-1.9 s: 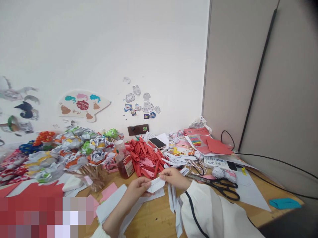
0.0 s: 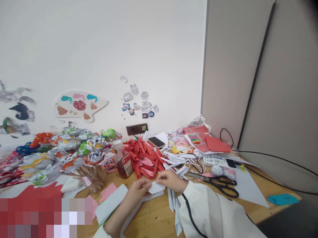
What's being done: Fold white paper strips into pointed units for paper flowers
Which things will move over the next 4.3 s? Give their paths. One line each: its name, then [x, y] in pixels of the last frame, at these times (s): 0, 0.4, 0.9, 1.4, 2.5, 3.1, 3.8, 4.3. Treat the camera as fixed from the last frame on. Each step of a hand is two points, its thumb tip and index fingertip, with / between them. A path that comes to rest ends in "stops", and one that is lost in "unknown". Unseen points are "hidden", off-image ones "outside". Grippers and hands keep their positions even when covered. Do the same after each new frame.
white paper strip: [156, 188] [157, 186] [156, 184] [150, 177] [151, 176] [151, 176] [154, 179] [154, 181]
left hand: [154, 182]/[153, 186] [154, 182]/[151, 187] [153, 183]/[151, 187] [152, 180]/[150, 184] [147, 176]/[147, 177] [145, 176]/[146, 173] [149, 176]/[149, 178] [150, 177]/[148, 182]
right hand: [156, 182]/[156, 183] [159, 179]/[158, 181] [161, 175]/[157, 176] [155, 182]/[155, 177] [156, 176]/[157, 175] [158, 173]/[155, 171] [159, 173]/[156, 176] [157, 175]/[159, 181]

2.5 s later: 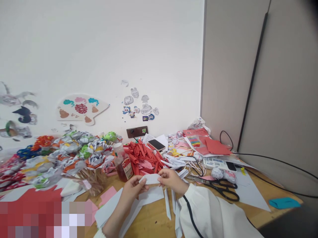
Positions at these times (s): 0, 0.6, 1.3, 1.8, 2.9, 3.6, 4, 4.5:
white paper strip: [152, 179] [151, 179] [154, 182] [154, 185] stops
left hand: [147, 179]/[147, 180] [145, 179]/[146, 176] [149, 179]/[149, 181] [150, 181]/[149, 185] [155, 184]/[152, 186] [155, 184]/[153, 186] [155, 186]/[153, 185] [149, 185]/[149, 182]
right hand: [157, 179]/[157, 178] [158, 176]/[155, 174] [159, 176]/[156, 179] [157, 178]/[160, 184] [156, 183]/[157, 186] [156, 184]/[156, 184] [157, 183]/[155, 184] [156, 190]/[154, 184]

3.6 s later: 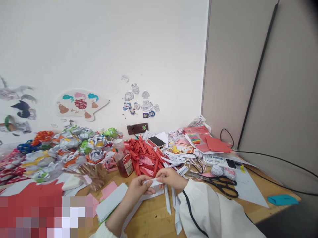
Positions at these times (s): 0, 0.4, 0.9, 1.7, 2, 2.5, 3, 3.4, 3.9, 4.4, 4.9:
white paper strip: [155, 182] [155, 182] [154, 181] [154, 180] [154, 179] [153, 181] [154, 182] [155, 180] [156, 177] [156, 174] hidden
left hand: [155, 180]/[153, 182] [155, 182]/[153, 181] [149, 181]/[150, 178] [152, 178]/[150, 179] [151, 177]/[149, 181] [153, 183]/[153, 185] [153, 182]/[152, 188] [153, 180]/[153, 185] [152, 179]/[151, 184] [149, 177]/[149, 183] [151, 196]/[154, 181]
right hand: [156, 180]/[156, 180] [157, 179]/[155, 180] [157, 186]/[154, 180] [159, 181]/[156, 181] [159, 179]/[157, 181] [156, 184]/[157, 187] [157, 182]/[157, 186] [159, 179]/[160, 183] [161, 175]/[162, 179] [163, 172]/[164, 175] [174, 162]/[173, 151]

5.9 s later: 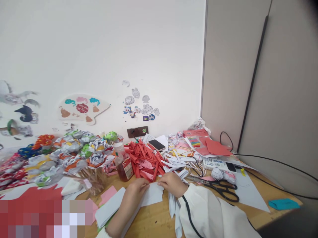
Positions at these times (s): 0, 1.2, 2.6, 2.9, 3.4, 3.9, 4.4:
white paper strip: [152, 194] [152, 175] [154, 178] [153, 191] [154, 191] [155, 189] [155, 188]
left hand: [148, 186]/[151, 187] [149, 181]/[147, 171] [149, 178]/[146, 177] [155, 187]/[155, 188] [156, 186]/[155, 193] [156, 185]/[154, 193] [159, 192]/[154, 190]
right hand: [158, 184]/[157, 186] [161, 174]/[162, 175] [160, 172]/[162, 171] [158, 180]/[158, 178] [155, 182]/[156, 178] [155, 182]/[157, 178] [156, 186]/[156, 181]

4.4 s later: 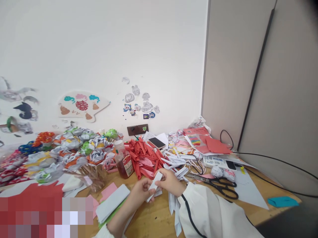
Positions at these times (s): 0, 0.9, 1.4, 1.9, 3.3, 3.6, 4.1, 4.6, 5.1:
white paper strip: [155, 185] [155, 181] [155, 191] [159, 191] [159, 196] [160, 197] [162, 195] [156, 172] [152, 169]
left hand: [159, 189]/[154, 187] [156, 186]/[153, 187] [157, 183]/[156, 186] [156, 184]/[155, 183] [154, 180]/[153, 186] [155, 180]/[153, 187] [154, 183]/[152, 189] [150, 177]/[149, 179] [151, 178]/[147, 181]
right hand: [156, 183]/[156, 178] [161, 170]/[159, 168] [156, 177]/[155, 173] [158, 178]/[153, 177] [155, 181]/[156, 182] [155, 181]/[157, 183] [156, 182]/[156, 184] [156, 182]/[151, 180] [154, 183]/[153, 182]

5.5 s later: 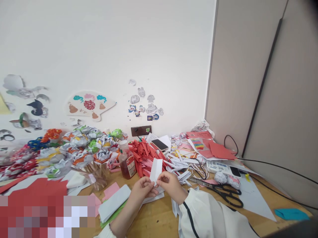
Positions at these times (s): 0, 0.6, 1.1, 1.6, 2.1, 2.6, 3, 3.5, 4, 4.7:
white paper strip: [156, 171] [155, 172] [156, 172] [158, 180] [156, 193] [154, 191] [154, 189] stops
left hand: [157, 181]/[152, 184] [160, 184]/[155, 185] [158, 182]/[155, 184] [161, 187]/[158, 187] [157, 183]/[158, 183] [157, 182]/[158, 181] [156, 181]/[156, 185] [156, 180]/[155, 184] [158, 181]/[157, 184] [157, 183]/[157, 183]
right hand: [156, 181]/[158, 181] [158, 182]/[158, 181] [159, 181]/[158, 176] [161, 180]/[161, 166] [159, 176]/[158, 181] stops

